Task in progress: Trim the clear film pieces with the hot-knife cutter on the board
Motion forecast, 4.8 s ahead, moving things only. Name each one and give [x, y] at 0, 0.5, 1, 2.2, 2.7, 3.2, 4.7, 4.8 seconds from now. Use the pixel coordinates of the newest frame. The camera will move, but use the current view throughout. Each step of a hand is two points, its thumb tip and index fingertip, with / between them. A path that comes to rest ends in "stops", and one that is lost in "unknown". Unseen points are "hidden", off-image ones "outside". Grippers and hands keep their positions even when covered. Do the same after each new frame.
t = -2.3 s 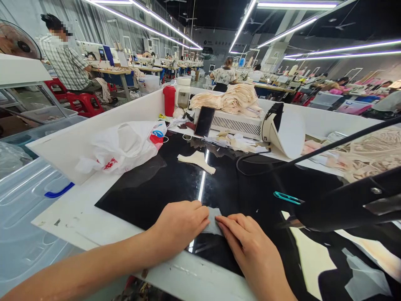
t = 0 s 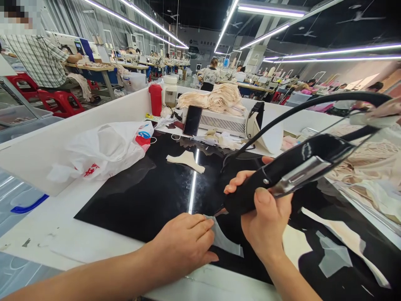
translucent film piece: [220, 237] [219, 238] [220, 237] [220, 236] [220, 235] [218, 234] [234, 244] [235, 244]
black hot-knife cutter: [291, 170] [294, 175] [293, 176] [282, 171] [311, 177] [389, 226] outside outside
left hand: [219, 258]/[210, 239] [219, 260]/[210, 240] [219, 259]/[210, 239] [218, 258]/[210, 238] [217, 256]/[215, 238] [214, 255]/[216, 238] [240, 276]/[236, 246] [241, 277]/[236, 245]
right hand: [254, 185]/[264, 162] [261, 186]/[271, 162] [259, 188]/[269, 165] [245, 183]/[255, 163] [258, 190]/[275, 174] [303, 217]/[315, 198] [312, 216]/[326, 196] [319, 218]/[331, 197]

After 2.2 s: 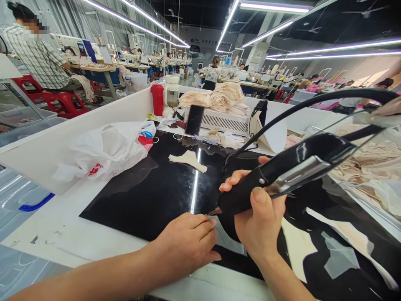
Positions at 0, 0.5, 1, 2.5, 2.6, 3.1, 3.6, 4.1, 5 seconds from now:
translucent film piece: [222, 236] [222, 234] [221, 234] [237, 244] [238, 244] [240, 245] [242, 245] [210, 232] [195, 238]
black hot-knife cutter: [287, 170] [312, 174] [371, 213] [381, 212] [388, 214] [379, 211] outside [332, 208] [263, 195]
left hand: [221, 257]/[213, 238] [220, 256]/[218, 238] [217, 254]/[219, 237] [243, 276]/[240, 245] [244, 276]/[240, 245] [243, 278]/[240, 245] [239, 277]/[243, 248] [185, 243]/[188, 230] [176, 231]/[184, 226]
right hand: [249, 183]/[259, 162] [262, 189]/[279, 174] [308, 217]/[321, 197] [318, 216]/[333, 196] [325, 218]/[338, 197] [319, 217]/[334, 199] [332, 223]/[343, 201] [278, 218]/[285, 188] [218, 205]/[235, 181]

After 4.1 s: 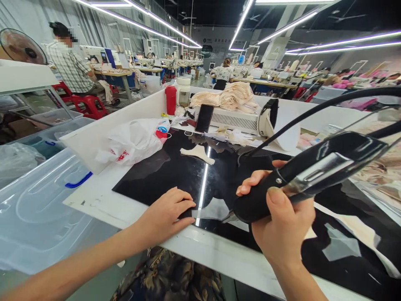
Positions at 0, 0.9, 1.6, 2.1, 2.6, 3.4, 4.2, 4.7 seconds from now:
translucent film piece: [215, 211] [202, 213] [201, 214] [214, 212] [217, 213] [217, 212] [213, 215] [215, 215]
black hot-knife cutter: [307, 176] [254, 166] [256, 171] [280, 156] [274, 169] [269, 168] [260, 178] [263, 179]
left hand: [193, 218]/[196, 209] [186, 207]/[193, 205] [187, 207]/[194, 207] [199, 211]/[208, 205] [204, 222]/[221, 206] [203, 233]/[223, 204] stops
right hand: [265, 184]/[276, 166] [220, 174]/[235, 161] [220, 180]/[233, 167] [249, 164]/[266, 145] [246, 169]/[267, 153] [241, 168]/[261, 154] [235, 178]/[253, 164] [239, 178]/[258, 163]

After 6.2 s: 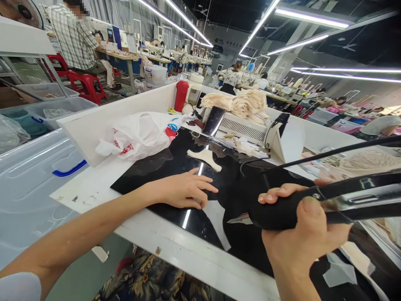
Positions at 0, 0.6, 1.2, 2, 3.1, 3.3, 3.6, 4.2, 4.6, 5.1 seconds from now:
translucent film piece: [215, 216] [205, 212] [205, 212] [206, 214] [206, 214] [209, 212] [218, 211] [218, 218] [217, 216] [224, 215]
black hot-knife cutter: [329, 202] [313, 184] [312, 187] [303, 204] [298, 199] [303, 200] [330, 202] [324, 199] stops
left hand: [201, 206]/[200, 209] [204, 238]/[221, 212] [205, 239]/[221, 212] [204, 239]/[221, 214] [205, 241]/[219, 214] [209, 230]/[220, 211] [207, 207]/[209, 212] [210, 224]/[218, 221] [211, 224]/[219, 222] [209, 229]/[219, 227]
right hand: [297, 193]/[320, 184] [270, 180]/[290, 175] [267, 181]/[288, 178] [265, 198]/[284, 184] [260, 192]/[281, 182] [264, 192]/[286, 182] [287, 195]/[309, 188] [282, 194]/[300, 185] [277, 197]/[297, 187] [285, 192]/[309, 187]

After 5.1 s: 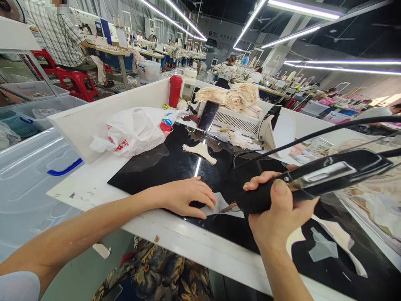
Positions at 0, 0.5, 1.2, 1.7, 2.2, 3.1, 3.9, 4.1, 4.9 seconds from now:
black hot-knife cutter: [307, 181] [300, 183] [291, 183] [288, 183] [340, 194] [346, 197] [363, 204] [360, 203] [364, 179]
left hand: [205, 218]/[215, 216] [205, 222]/[217, 218] [204, 225]/[215, 217] [201, 227]/[212, 219] [208, 226]/[220, 218] [208, 224]/[219, 217] [207, 224]/[219, 217] [207, 224]/[219, 217] [209, 198]/[210, 194]
right hand: [272, 177]/[294, 172] [263, 181]/[283, 172] [255, 181]/[273, 171] [252, 182]/[271, 170] [290, 187]/[313, 181] [297, 190]/[319, 184] [310, 193]/[334, 190] [308, 192]/[330, 189] [301, 196]/[325, 183]

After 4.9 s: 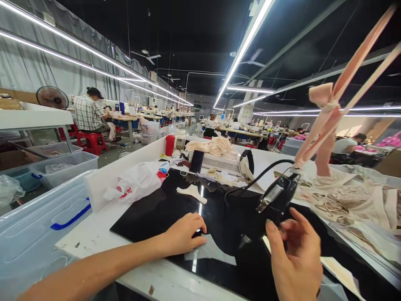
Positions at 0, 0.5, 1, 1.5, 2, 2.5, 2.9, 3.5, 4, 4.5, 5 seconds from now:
translucent film piece: [210, 249] [203, 243] [198, 203] [193, 190] [194, 193] stops
left hand: [205, 242]/[206, 237] [203, 231]/[202, 234] [196, 204]/[194, 199] [196, 187]/[195, 183] [194, 193]/[193, 188] [190, 195]/[188, 195] [188, 193]/[187, 196] [211, 239]/[209, 243] [268, 290]/[264, 289] [270, 291]/[267, 286] [274, 299]/[273, 285]
right hand: [267, 225]/[284, 212] [214, 236]/[209, 229] [204, 207]/[202, 211] [199, 191]/[199, 192] [198, 195]/[200, 196] [194, 199]/[198, 198] [196, 208]/[194, 202] [298, 293]/[292, 293] [292, 287]/[284, 291] [294, 291]/[283, 292] [298, 282]/[294, 287]

